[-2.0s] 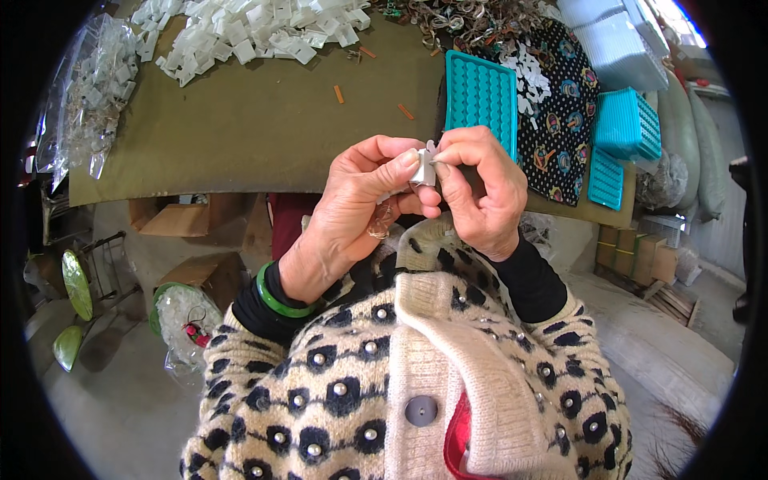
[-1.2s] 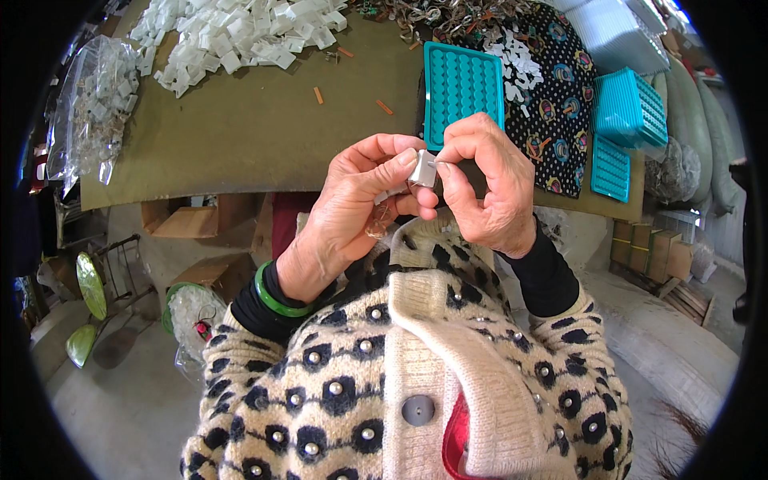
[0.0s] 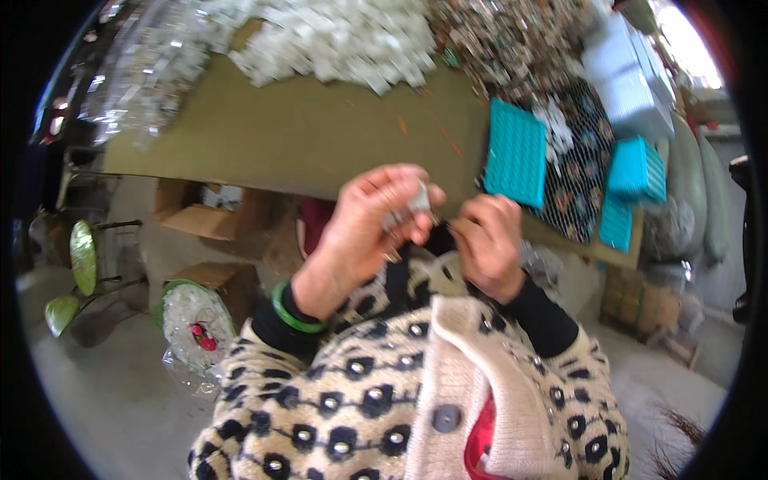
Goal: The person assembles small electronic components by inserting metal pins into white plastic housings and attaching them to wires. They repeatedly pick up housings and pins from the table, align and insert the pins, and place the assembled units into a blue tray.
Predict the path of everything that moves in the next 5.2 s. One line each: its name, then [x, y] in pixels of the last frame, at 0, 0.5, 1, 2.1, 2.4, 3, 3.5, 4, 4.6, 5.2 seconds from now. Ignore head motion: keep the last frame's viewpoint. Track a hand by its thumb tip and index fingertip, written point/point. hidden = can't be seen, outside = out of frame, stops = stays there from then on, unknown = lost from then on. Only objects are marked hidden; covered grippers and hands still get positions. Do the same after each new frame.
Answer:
empty teal plastic tray: [516, 152] [516, 152] [516, 152] [547, 144] [649, 197] [616, 213] [620, 225] stops
small white plastic tab: [492, 190] [523, 187] [549, 186] [551, 186] [552, 186] [552, 186] [552, 186] [552, 186] hidden hidden
left hand: [407, 178]/[419, 179] [177, 70]/[176, 57] [115, 54]/[113, 47] [421, 155]/[424, 149] [405, 154]/[410, 146] [398, 154]/[404, 144] [400, 157]/[405, 149] [410, 161]/[415, 153] [439, 173]/[441, 161] [444, 178]/[446, 167]
right hand: [460, 236]/[461, 227] [563, 186]/[561, 176] [550, 199]/[555, 193] [571, 191]/[580, 192] [659, 249]/[661, 250] [603, 223]/[609, 225] [596, 189]/[594, 179] [577, 173]/[579, 173] [486, 69]/[487, 60] [498, 8]/[501, 11]

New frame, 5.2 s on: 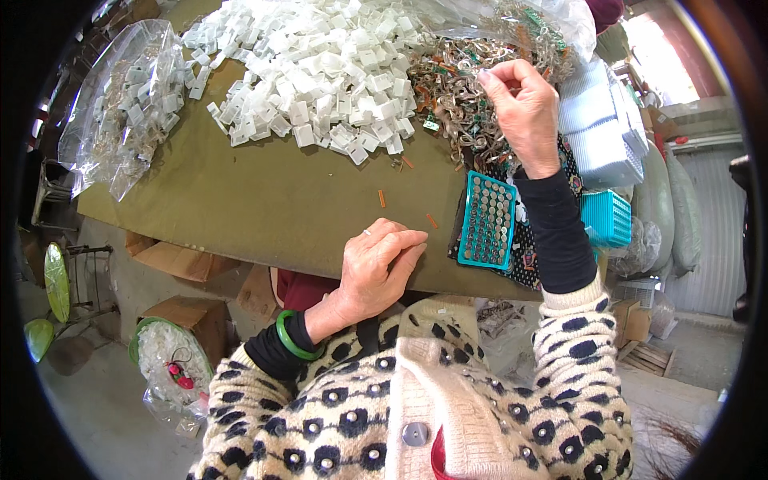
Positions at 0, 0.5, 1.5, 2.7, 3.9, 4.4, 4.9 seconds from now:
green circuit board with coiled wire: hidden [447, 166] [448, 224] [433, 240] [448, 245] [436, 245] [435, 223]
left hand: [417, 245]/[419, 237] [399, 196]/[405, 173] [425, 217]/[428, 219] [422, 240]/[424, 240] [367, 180]/[370, 172] [329, 154]/[326, 150] [409, 227]/[414, 201]
right hand: [479, 76]/[481, 77] [493, 168]/[493, 178] [453, 235]/[459, 228] [443, 248]/[447, 241] [449, 255]/[448, 249] [445, 247]/[441, 242] [444, 226]/[441, 219]

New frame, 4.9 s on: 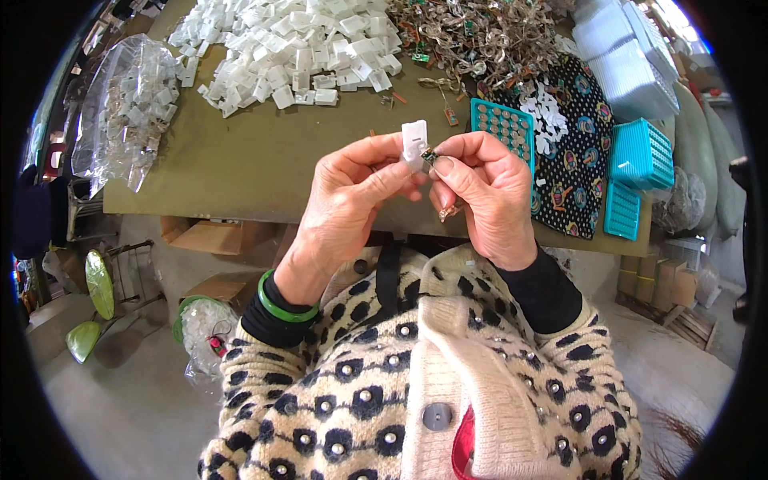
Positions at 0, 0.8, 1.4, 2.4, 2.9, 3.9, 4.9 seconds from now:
green circuit board with coiled wire: [431, 158] [447, 178] [455, 177] [417, 182] [435, 197] [461, 179] [451, 179]
white hinged plastic housing: [414, 144] [432, 161] [440, 161] [404, 160] [437, 184] [463, 166] [451, 160]
left hand: [403, 167]/[409, 138] [432, 193]/[423, 161] [438, 178]/[427, 161] [398, 177]/[402, 157] [437, 198]/[438, 185] [459, 182]/[462, 164] [449, 181]/[452, 156]
right hand: [441, 161]/[439, 154] [459, 183]/[456, 178] [468, 190]/[467, 184] [444, 193]/[446, 177] [521, 124]/[523, 123] [521, 133]/[523, 131] [516, 128]/[520, 123]

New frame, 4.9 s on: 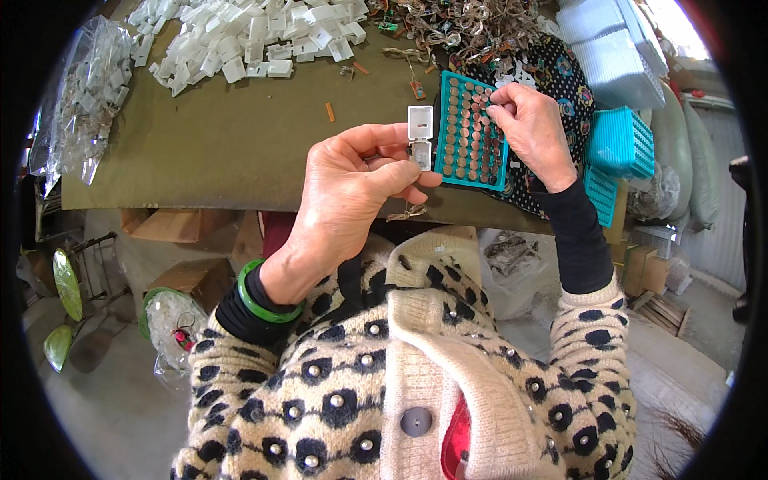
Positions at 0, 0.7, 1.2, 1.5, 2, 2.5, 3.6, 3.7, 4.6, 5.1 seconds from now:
green circuit board with coiled wire: [419, 157] [418, 152] [437, 158] [445, 156] [442, 155] [430, 161] [426, 151] [427, 155] [443, 160] [430, 163]
white hinged plastic housing: [420, 137] [428, 133] [443, 141] [450, 140] [450, 139] [430, 140] [431, 137] [433, 141] [455, 150] [444, 161]
left hand: [417, 160]/[421, 132] [421, 162]/[422, 134] [437, 169]/[437, 141] [443, 168]/[443, 143] [446, 164]/[440, 145] [425, 148]/[432, 140] [413, 151]/[425, 139] [416, 154]/[425, 142] [430, 157]/[437, 149] [418, 160]/[423, 149]
right hand: [492, 106]/[497, 101] [436, 157]/[439, 147] [453, 164]/[463, 155] [462, 161]/[474, 153] [458, 166]/[462, 157] [495, 121]/[495, 113] [439, 156]/[448, 146] [438, 163]/[448, 152] [469, 142]/[464, 114] [444, 167]/[445, 143]

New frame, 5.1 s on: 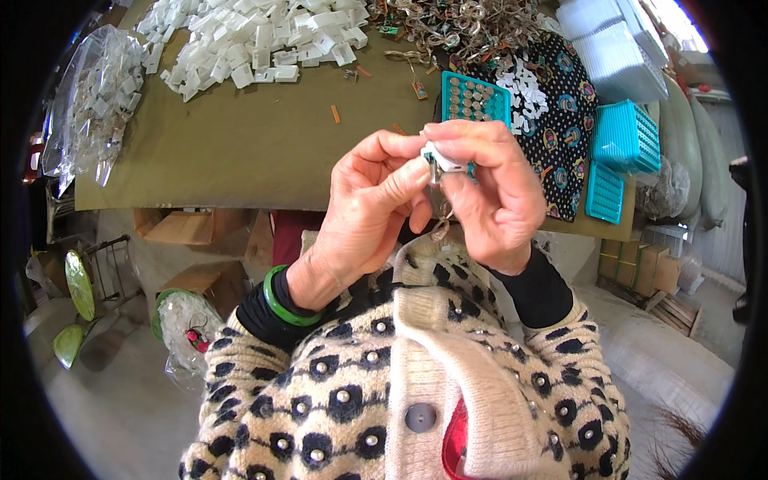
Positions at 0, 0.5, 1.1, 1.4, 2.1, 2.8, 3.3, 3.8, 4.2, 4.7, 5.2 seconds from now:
small white plastic tab: hidden hidden [516, 160] [501, 162] [453, 170] [439, 170] hidden hidden hidden hidden hidden
white hinged plastic housing: [444, 158] [438, 177] [435, 167] [444, 167] [442, 172] [430, 176] [420, 179] [405, 163] [393, 162] [387, 158] [380, 155]
green circuit board with coiled wire: [419, 88] [419, 88] [419, 88] [419, 88] [419, 88] [419, 88] [419, 88] [423, 94] [427, 99] [414, 137] [427, 143]
left hand: [419, 158]/[424, 147] [417, 162]/[421, 174] [417, 159]/[426, 147] [427, 160]/[439, 149] [423, 163]/[439, 150] [416, 162]/[429, 156] [405, 162]/[419, 156] [394, 143]/[412, 140] [391, 135]/[408, 134] [394, 130]/[397, 131] [415, 144]/[415, 139]
right hand: [444, 165]/[443, 140] [419, 178]/[430, 150] [520, 162]/[523, 149] [515, 163]/[518, 159] [460, 170]/[467, 167] [450, 172]/[452, 169] [439, 173]/[438, 169] [420, 83]/[424, 75] [434, 91]/[437, 61] [447, 159]/[459, 107] [439, 159]/[447, 149]

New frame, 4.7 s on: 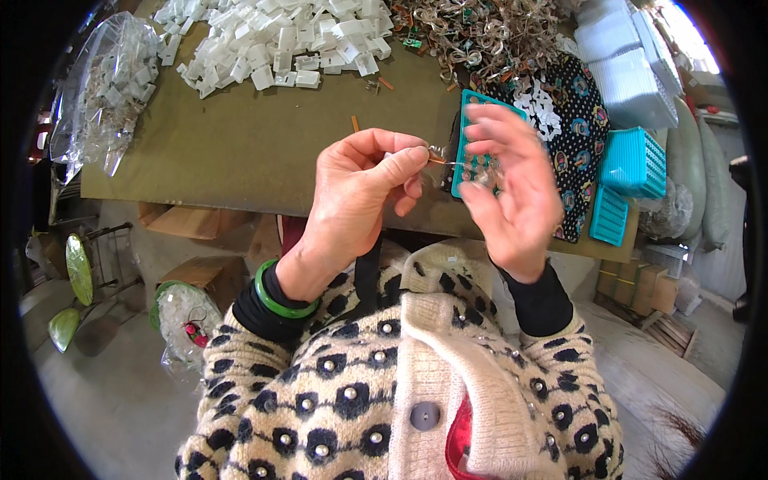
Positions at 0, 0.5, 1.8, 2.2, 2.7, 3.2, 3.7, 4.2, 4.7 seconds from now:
white hinged plastic housing: [407, 173] [401, 169] [308, 131] [336, 148] [374, 173] [381, 159] [375, 163] [375, 190] [368, 172]
green circuit board with coiled wire: [436, 155] [446, 161] [403, 189] [404, 196] [428, 151] [436, 154] [426, 157] [418, 157] [423, 163]
white hinged plastic housing: hidden hidden hidden hidden [400, 122] [418, 136] [406, 138] [399, 142] [404, 145]
left hand: [417, 147]/[419, 147] [436, 162]/[435, 156] [351, 117]/[343, 112] [334, 120]/[328, 110] [381, 144]/[393, 116] [409, 171]/[410, 135] [409, 162]/[400, 140] [397, 153]/[399, 145] [406, 161]/[389, 118]
right hand: [466, 180]/[483, 133] [456, 177]/[465, 169] [410, 204]/[411, 192] [416, 203]/[414, 195] [443, 161]/[441, 151] [453, 159]/[452, 161] [440, 175]/[435, 172] [437, 174]/[432, 171] [430, 176]/[439, 164]

